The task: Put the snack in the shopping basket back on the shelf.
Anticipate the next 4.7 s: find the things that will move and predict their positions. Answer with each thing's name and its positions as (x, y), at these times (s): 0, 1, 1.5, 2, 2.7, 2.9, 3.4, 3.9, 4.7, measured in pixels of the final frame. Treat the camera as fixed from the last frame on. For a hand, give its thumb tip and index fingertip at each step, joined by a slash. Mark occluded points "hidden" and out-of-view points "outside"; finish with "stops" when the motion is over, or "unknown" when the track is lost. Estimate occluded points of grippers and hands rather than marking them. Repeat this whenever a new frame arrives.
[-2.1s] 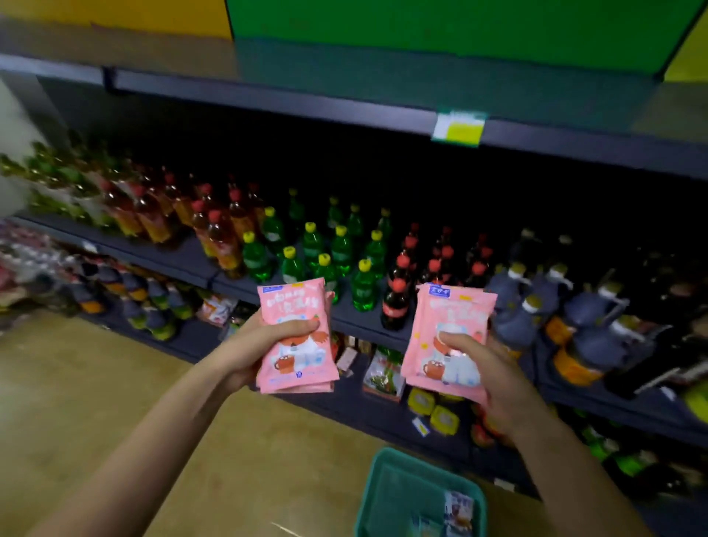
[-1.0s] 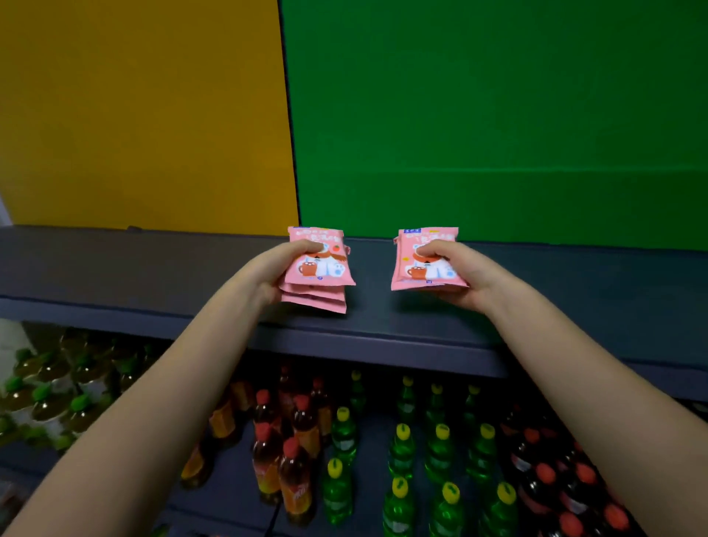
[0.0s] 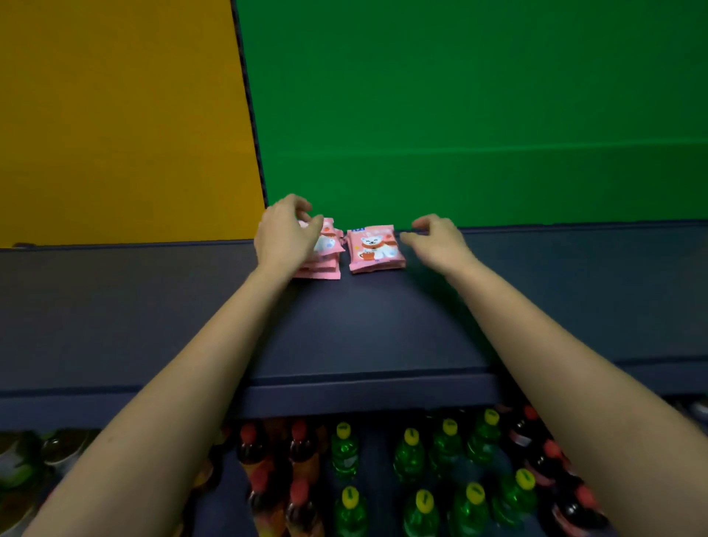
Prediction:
left hand: (319, 213)/(307, 207) outside outside outside outside outside outside outside outside

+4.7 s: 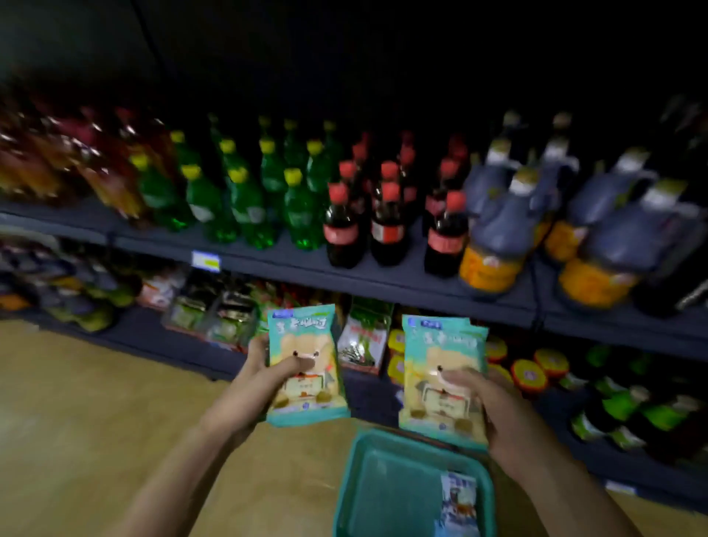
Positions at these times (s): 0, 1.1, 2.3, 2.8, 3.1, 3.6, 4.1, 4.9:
thick stack of teal bear snack packs: (305, 365) outside outside outside stops
thin stack of teal bear snack packs: (445, 380) outside outside outside stops
left hand: (310, 373)/(296, 344) outside outside outside outside (121, 310)/(131, 311) (364, 503)/(365, 503) (409, 527)/(406, 525)
right hand: (436, 375)/(429, 358) outside outside outside outside outside/(464, 488) outside outside

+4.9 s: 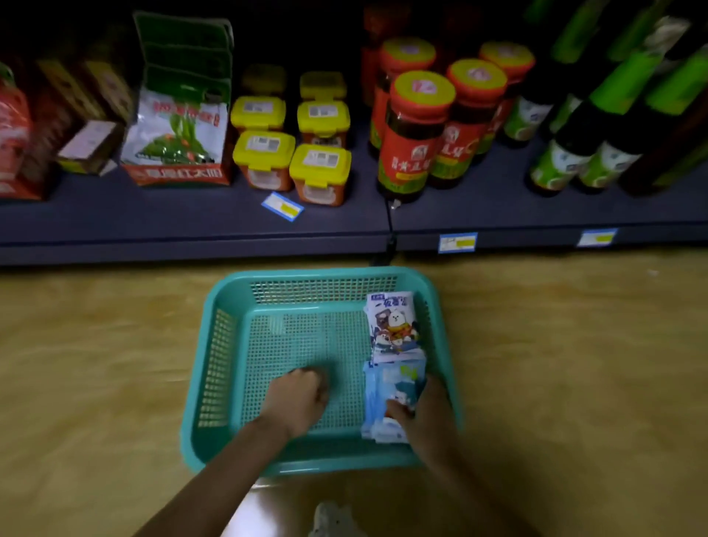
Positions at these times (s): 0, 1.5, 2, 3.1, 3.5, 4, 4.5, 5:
thick stack of light blue snack packs: (383, 403) (43, 188) hidden hidden hidden hidden hidden hidden
left hand: (323, 384)/(319, 384) (34, 133)/(108, 146) unknown

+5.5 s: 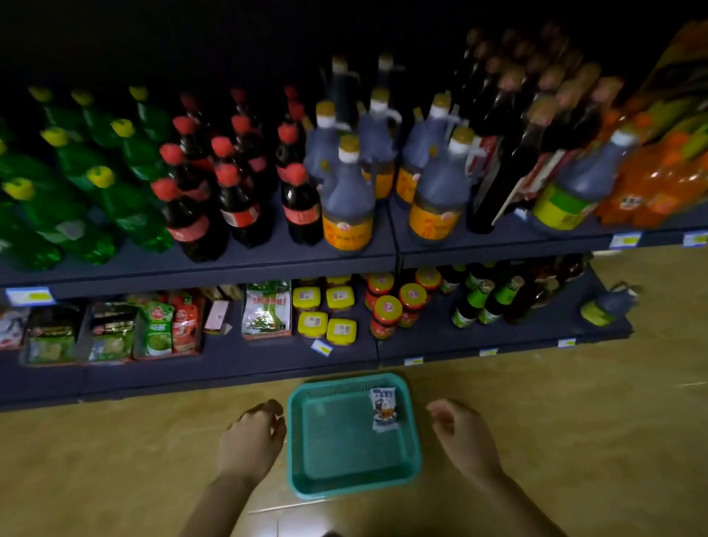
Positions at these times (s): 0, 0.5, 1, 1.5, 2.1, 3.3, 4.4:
stack of purple and white snack packs: (384, 410) (384, 410) (384, 410) (380, 414) (382, 409) hidden outside
stack of purple and white snack packs: (385, 407) (385, 407) (381, 408) (399, 402) (418, 406) hidden outside
left hand: (282, 416)/(285, 407) (335, 408)/(335, 403) (352, 421)/(351, 419) (383, 412)/(375, 421) (392, 415)/(381, 407) unknown
right hand: (432, 421)/(424, 410) (372, 411)/(390, 403) (373, 408)/(392, 401) (393, 400)/(396, 396) (413, 404)/(415, 397) unknown

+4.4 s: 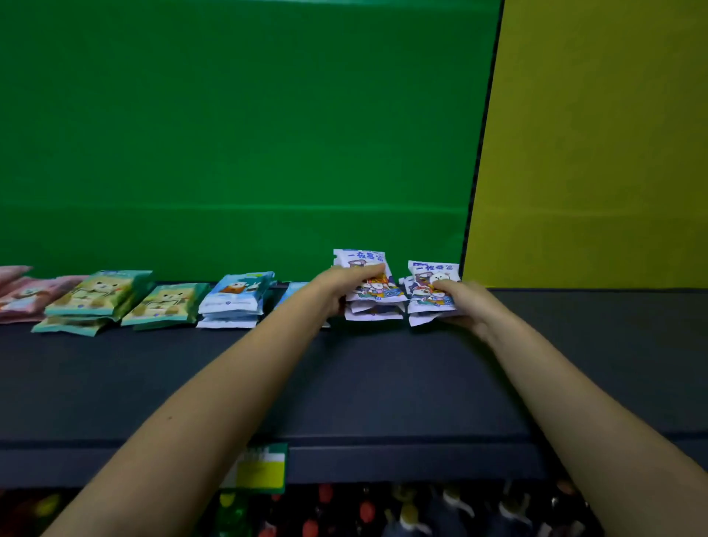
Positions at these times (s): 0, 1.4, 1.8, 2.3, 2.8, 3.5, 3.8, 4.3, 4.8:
stack of purple and white snack packs: (368, 286) (391, 291) stops
stack of purple and white snack packs: (433, 292) hidden hidden hidden hidden hidden hidden (449, 303) (449, 303)
pink polar bear snack pack: hidden outside (2, 295) (15, 289) outside outside stops
teal bear snack pack: hidden hidden hidden hidden (55, 290) (55, 290) (55, 290) (55, 290) (89, 298)
teal bear snack pack: hidden hidden hidden hidden (57, 301) (57, 301) (57, 301) (57, 301) (158, 303)
left hand: (389, 271)/(382, 282) outside outside outside outside outside outside outside (123, 286)/(97, 286)
right hand: (429, 282)/(429, 289) (19, 299)/(28, 295) (0, 285)/(46, 289) (9, 282)/(60, 257) outside outside/(28, 275) (16, 304)/(57, 294) (40, 253)/(67, 248) (148, 296)/(199, 294)

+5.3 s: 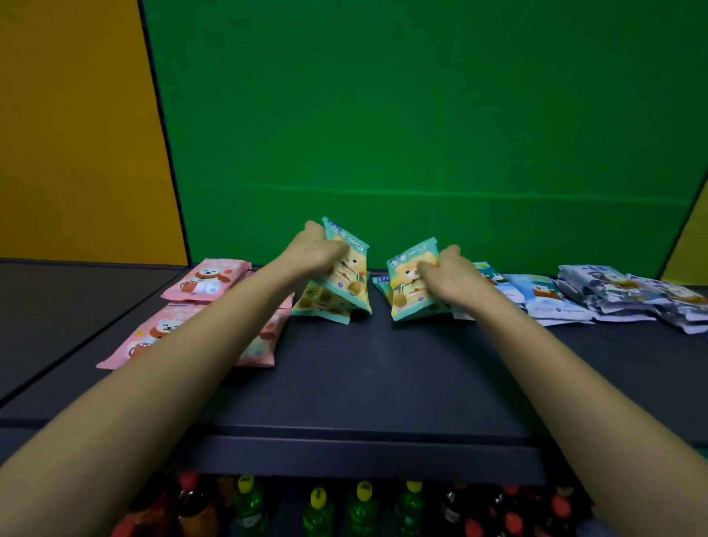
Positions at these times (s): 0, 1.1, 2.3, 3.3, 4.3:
thick stack of teal bear snack packs: (324, 301) (324, 301) (339, 287) (351, 289) (351, 289)
teal bear snack pack: (345, 266) (334, 352) stops
teal bear snack pack: (415, 280) (425, 360) stops
light blue snack pack: hidden (479, 282) (479, 282) (479, 282) (498, 272)
light blue snack pack: hidden (542, 294) (542, 294) hidden (569, 273)
left hand: (347, 244)/(321, 234) (333, 286)/(326, 290) (334, 282)/(325, 282) (359, 262)/(356, 266) (503, 264)/(464, 256)
right hand: (422, 260)/(441, 259) (378, 295)/(380, 288) (340, 285)/(361, 296) (475, 250)/(465, 245) (555, 259)/(563, 252)

